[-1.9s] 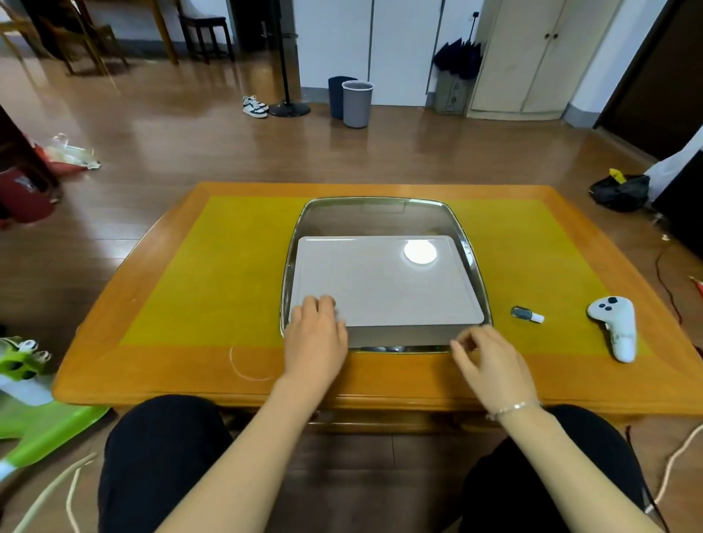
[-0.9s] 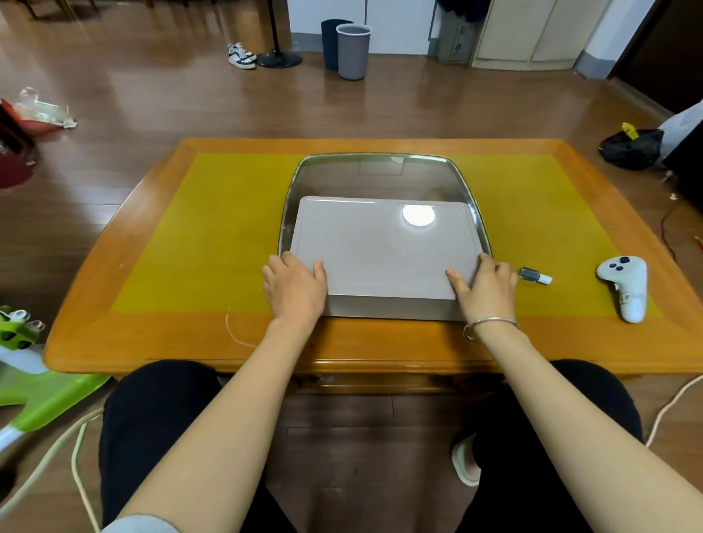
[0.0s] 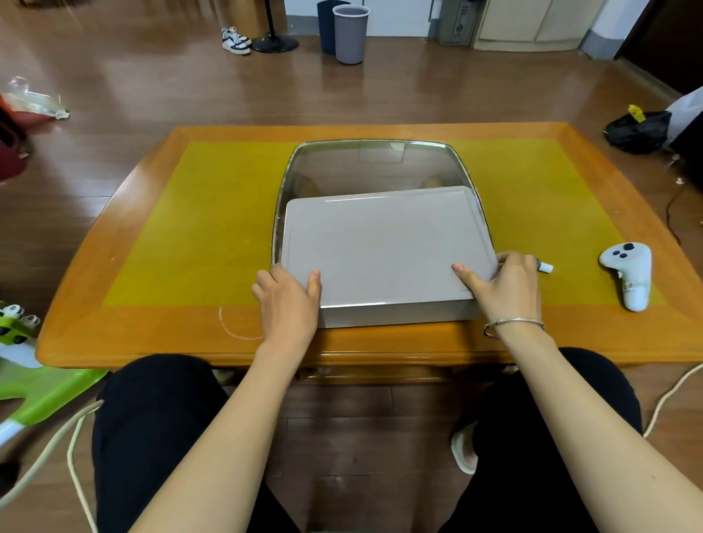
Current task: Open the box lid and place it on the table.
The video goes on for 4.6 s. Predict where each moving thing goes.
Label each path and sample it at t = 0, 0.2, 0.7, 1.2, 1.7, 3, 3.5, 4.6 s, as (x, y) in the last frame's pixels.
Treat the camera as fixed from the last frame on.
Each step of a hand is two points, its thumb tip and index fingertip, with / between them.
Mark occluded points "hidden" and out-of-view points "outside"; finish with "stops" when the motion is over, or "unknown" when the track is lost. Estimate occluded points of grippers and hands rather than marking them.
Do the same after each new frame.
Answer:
gray box lid: (386, 246) (385, 251) (383, 250) (382, 234) (398, 183) (282, 168) (205, 203) (216, 253)
gray storage box: (389, 312) (387, 315) (386, 314) (386, 258) stops
left hand: (313, 270)/(278, 269) (313, 269)/(278, 271) (317, 266)/(274, 265) (315, 270)/(265, 251) (306, 221)/(269, 180) (208, 202)/(209, 161) (128, 243)/(128, 204) (189, 265)/(171, 252)
right hand: (455, 265)/(493, 262) (457, 266)/(492, 264) (455, 265)/(492, 265) (452, 258)/(486, 258) (479, 202)/(483, 191) (356, 208)/(356, 224) (273, 248)/(286, 236) (279, 265)/(299, 248)

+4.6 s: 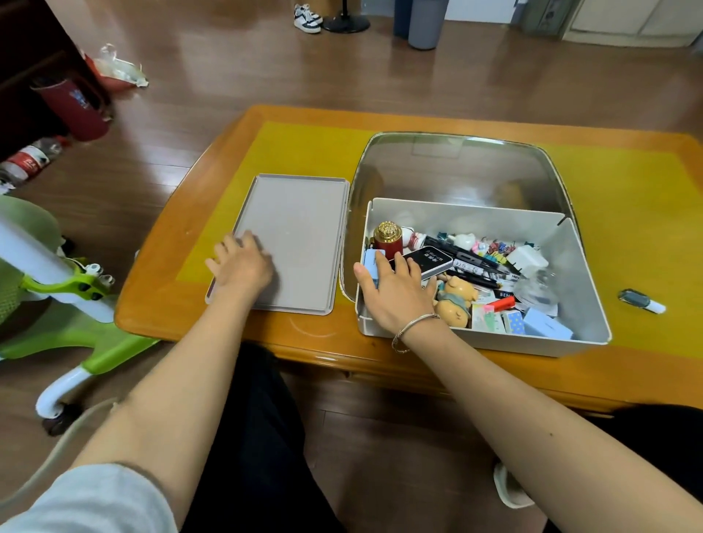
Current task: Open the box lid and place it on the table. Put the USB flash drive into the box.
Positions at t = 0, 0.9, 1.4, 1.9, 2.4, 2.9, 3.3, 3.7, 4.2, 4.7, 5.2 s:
gray box lid: (286, 240) (272, 221) stops
gray storage box: (478, 275) (478, 275) (478, 275) (478, 275) (472, 276) (448, 287) stops
USB flash drive: (643, 301) (643, 301) (643, 301) (643, 301) (643, 301) (643, 301) (628, 292) (614, 283) (594, 270) (556, 259) (557, 258)
clear plastic cup: (536, 292) (536, 292) (536, 292) (536, 292) (536, 292) (536, 292) (536, 292) (536, 292) (536, 292) (535, 291) (502, 265)
left hand: (261, 250)/(244, 234) (312, 260)/(305, 237) (309, 256)/(303, 235) (315, 261)/(308, 239) (368, 257)/(361, 237) (339, 263)/(331, 244) (341, 261)/(335, 225) (344, 261)/(336, 223) (350, 261)/(338, 222) (523, 312)/(514, 264) (490, 287)/(495, 253)
right hand: (358, 265)/(376, 248) (403, 286)/(411, 257) (404, 287)/(411, 257) (411, 279)/(417, 252) (562, 292)/(588, 247) (555, 308)/(558, 288) (612, 304)/(629, 270) (607, 317)/(611, 286) (594, 273)/(601, 264) (554, 265)/(553, 250) (554, 266)/(554, 252)

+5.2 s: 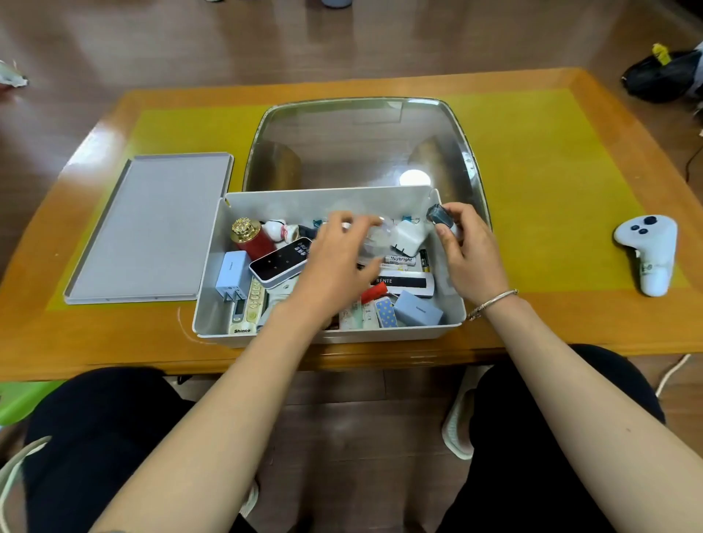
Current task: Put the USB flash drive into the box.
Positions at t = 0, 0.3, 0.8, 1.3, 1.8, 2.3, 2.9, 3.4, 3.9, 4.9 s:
USB flash drive: (443, 218) (443, 216) (444, 218) (443, 218) (443, 217) (443, 217) (441, 217) (440, 219) (434, 228) (405, 220)
clear plastic cup: (373, 236) (302, 225) stops
white charger: (409, 236) (409, 236) (420, 240) (398, 252) (367, 253) (332, 255) stops
left hand: (378, 259)/(379, 223) (322, 248)/(307, 230) (429, 253)/(420, 221) (401, 259)/(400, 246) (398, 260)/(374, 261) (432, 279)/(417, 255) (417, 292)/(405, 261) (411, 285)/(395, 242) (399, 258)/(388, 252) (390, 229)/(383, 225)
right hand: (440, 227)/(440, 211) (440, 225)/(440, 210) (441, 225)/(441, 209) (441, 225)/(439, 210) (439, 225)/(438, 209) (442, 224)/(440, 210) (439, 225)/(438, 210) (438, 227)/(436, 213) (425, 235)/(432, 221) (441, 233)/(442, 202)

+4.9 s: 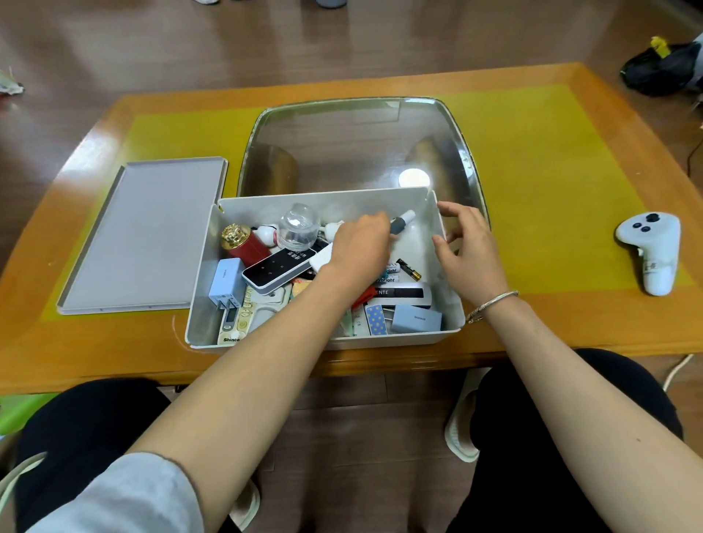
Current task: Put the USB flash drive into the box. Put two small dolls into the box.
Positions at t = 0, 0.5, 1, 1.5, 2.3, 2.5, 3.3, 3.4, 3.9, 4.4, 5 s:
USB flash drive: (402, 222) (405, 240) (413, 233) stops
white rabbit doll with pink trim: (333, 231) (333, 231) (333, 231) (333, 231) (333, 231) (333, 231) (333, 231) (333, 231) (333, 231) (327, 231) (314, 237)
white charger: (322, 258) (322, 258) (322, 258) (322, 258) (322, 258) (322, 258) (331, 264) (335, 262) (258, 305) (272, 298) (272, 298)
black and white pocket Wi-Fi device: (277, 269) (277, 269) (277, 269) (277, 269) (277, 269) (278, 268) (285, 264) (281, 260) (206, 259) (205, 283) (192, 287)
left hand: (386, 232)/(379, 227) (396, 241)/(383, 245) (403, 271)/(413, 236) (414, 274)/(415, 235) (390, 266)/(396, 234) (320, 274)/(320, 239) (273, 292)/(295, 243) (267, 290)/(288, 240) (223, 299)/(215, 244) (246, 304)/(254, 267) (272, 262)/(253, 223)
right hand: (438, 235)/(439, 204) (436, 231)/(430, 215) (437, 232)/(429, 216) (438, 230)/(429, 215) (440, 235)/(428, 212) (407, 243)/(404, 218) (330, 281)/(338, 243) (332, 280)/(341, 241) (264, 319)/(266, 275) (326, 253)/(339, 220) (309, 247)/(320, 229)

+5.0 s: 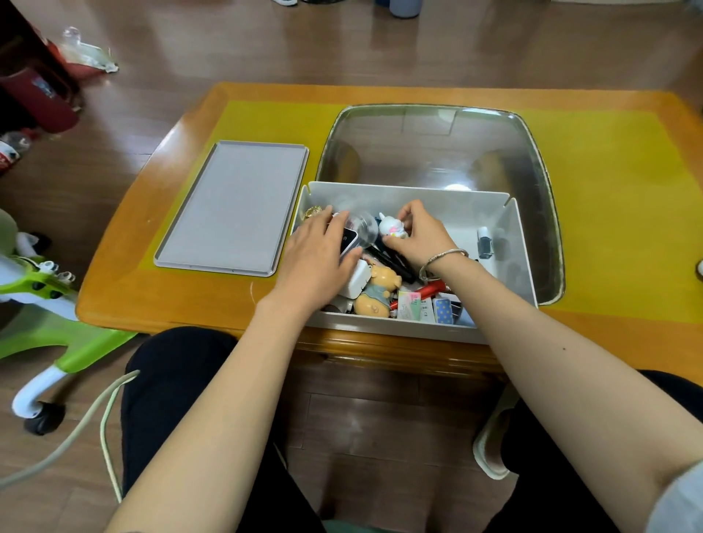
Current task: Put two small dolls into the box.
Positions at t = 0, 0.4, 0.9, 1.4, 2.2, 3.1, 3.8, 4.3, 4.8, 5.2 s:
white rabbit doll with pink trim: (392, 227) (407, 233) (417, 225) (410, 228) (414, 233) (440, 247) (445, 232) (464, 225) (462, 233) (497, 210)
white rabbit doll with black hat: hidden hidden hidden hidden (346, 192) (413, 217) (409, 234) (406, 229) (421, 239) (420, 224)
black and white pocket Wi-Fi device: (344, 242) (323, 259) stops
left hand: (357, 244)/(343, 206) (354, 221)/(362, 209) (342, 216)/(364, 212) (346, 225)/(356, 218) (353, 202)/(344, 185) (406, 247)/(411, 227) (413, 257)/(412, 225) (414, 249)/(407, 220) (427, 264)/(427, 234) (425, 245)/(423, 217)
right hand: (385, 236)/(398, 221) (406, 247)/(396, 222) (405, 239)/(413, 216) (398, 242)/(407, 220) (400, 231)/(412, 217) (409, 202)/(422, 236) (407, 235)/(419, 227) (452, 230)/(458, 219) (449, 228)/(448, 215) (489, 221)/(488, 193)

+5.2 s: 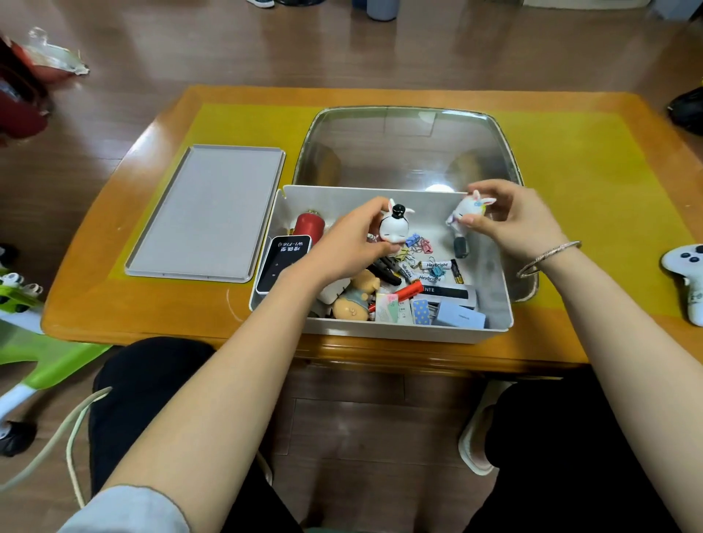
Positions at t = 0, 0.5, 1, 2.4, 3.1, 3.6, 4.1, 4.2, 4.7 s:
white rabbit doll with pink trim: (469, 210) (469, 209) (464, 213) (447, 226) stops
white rabbit doll with black hat: (394, 225) (434, 244) (433, 268) (406, 218) (403, 217) (412, 218) (427, 224) stops
left hand: (399, 246)/(396, 218) (442, 262)/(432, 245) (438, 286)/(435, 256) (413, 236)/(407, 206) (403, 230)/(402, 205) (409, 230)/(412, 202) (408, 224)/(420, 208) (409, 228)/(420, 210) (431, 223)/(422, 201)
right hand: (461, 221)/(460, 194) (467, 214)/(468, 195) (463, 219)/(469, 199) (445, 224)/(443, 210) (450, 217)/(450, 206) (449, 219)/(454, 205) (455, 211)/(460, 203) stops

